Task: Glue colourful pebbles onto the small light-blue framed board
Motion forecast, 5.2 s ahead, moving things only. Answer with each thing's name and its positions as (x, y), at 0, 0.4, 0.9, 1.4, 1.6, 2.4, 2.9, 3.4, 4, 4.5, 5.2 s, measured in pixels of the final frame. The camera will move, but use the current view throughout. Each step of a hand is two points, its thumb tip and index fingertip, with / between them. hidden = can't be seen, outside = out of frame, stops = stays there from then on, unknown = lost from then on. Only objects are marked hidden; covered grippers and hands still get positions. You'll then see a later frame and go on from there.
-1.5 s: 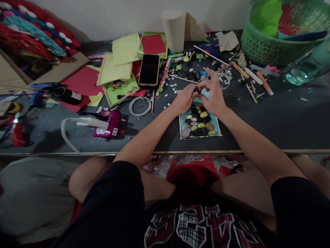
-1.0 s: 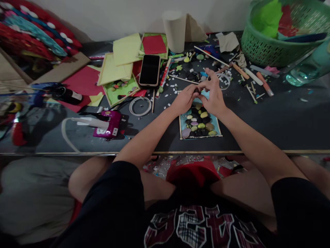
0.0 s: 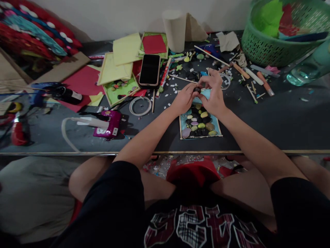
right hand: (195, 96)/(197, 77) (195, 95)/(197, 82) (194, 95)/(197, 80) (195, 94)/(202, 72) (196, 94)/(201, 73) (195, 93)/(199, 77) (195, 92)/(200, 75) (197, 92)/(201, 73) (198, 93)/(197, 81) (197, 92)/(194, 83) (200, 90)/(201, 80)

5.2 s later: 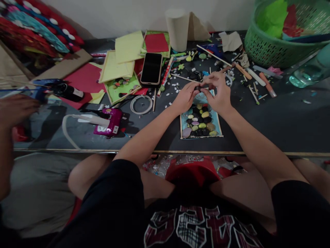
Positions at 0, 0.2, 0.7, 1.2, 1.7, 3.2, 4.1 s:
left hand: (198, 91)/(203, 87) (199, 92)/(203, 88) (198, 92)/(202, 91) (199, 91)/(203, 89) (197, 89)/(203, 87) (198, 87)/(199, 96) (194, 83)/(200, 86)
right hand: (201, 90)/(203, 80) (200, 90)/(202, 81) (200, 91)/(199, 86) (200, 91)/(198, 86) (206, 89)/(203, 80) (201, 89)/(204, 82) (207, 86)/(209, 76)

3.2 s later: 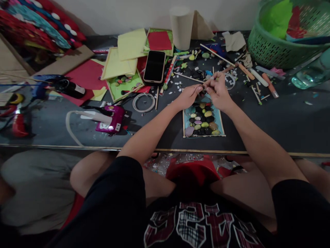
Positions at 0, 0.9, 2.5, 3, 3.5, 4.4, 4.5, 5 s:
small dark pebble: (202, 91) (201, 86) (203, 87) (204, 92) (204, 92) (200, 83) stops
left hand: (202, 86)/(201, 96) (198, 82)/(203, 85) (202, 87)/(207, 87) (207, 99)/(205, 89) (205, 97)/(206, 89) (201, 86)/(201, 82) stops
right hand: (204, 89)/(207, 81) (210, 86)/(212, 76) (210, 85)/(213, 74) (212, 82)/(218, 72) (210, 81)/(221, 69) (229, 69)/(248, 55) (228, 69)/(246, 56) (233, 68)/(235, 65)

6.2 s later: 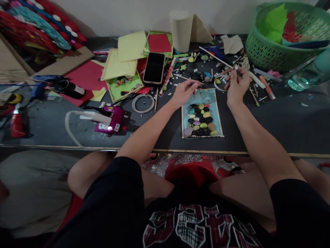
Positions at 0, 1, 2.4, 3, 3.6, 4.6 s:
left hand: (198, 82)/(201, 86) (199, 84)/(202, 86) (199, 86)/(201, 83) (199, 86)/(201, 83) (198, 87)/(201, 83) (198, 89)/(201, 84)
right hand: (235, 69)/(234, 70) (228, 73)/(238, 69) (227, 77)/(229, 72) (225, 71)/(225, 76) (222, 78)/(226, 76) (222, 82)/(227, 73)

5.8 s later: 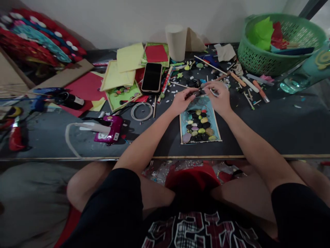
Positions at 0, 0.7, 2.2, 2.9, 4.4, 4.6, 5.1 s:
right hand: (204, 87)/(204, 90) (196, 93)/(198, 95) (199, 94)/(199, 95) (196, 98)/(196, 90) (195, 98)/(194, 93) stops

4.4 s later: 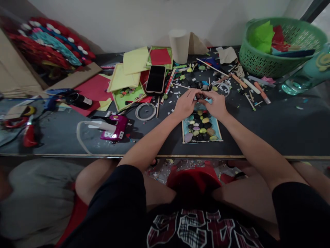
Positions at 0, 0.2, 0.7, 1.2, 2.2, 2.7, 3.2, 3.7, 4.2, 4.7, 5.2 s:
small dark pebble: (199, 96) (199, 96) (198, 95) (198, 96) (200, 96) (201, 95) (202, 95) (202, 93) (199, 95) (197, 100) (196, 105)
left hand: (199, 98)/(201, 93) (199, 98)/(202, 94) (200, 99)/(201, 91) (199, 99)/(200, 91) (199, 99)/(200, 91) (198, 97)/(198, 96) (198, 97)/(199, 97) (193, 93)/(195, 94) (195, 91)/(196, 95) (195, 101)/(196, 100) (194, 108)/(194, 104)
right hand: (197, 99)/(197, 95) (197, 99)/(196, 95) (199, 99)/(197, 94) (197, 99)/(197, 95) (197, 98)/(198, 93) (199, 98)/(198, 91) (200, 98)/(198, 92) (200, 96)/(200, 88) (198, 99)/(197, 93) (195, 102)/(195, 97) (197, 105)/(195, 103)

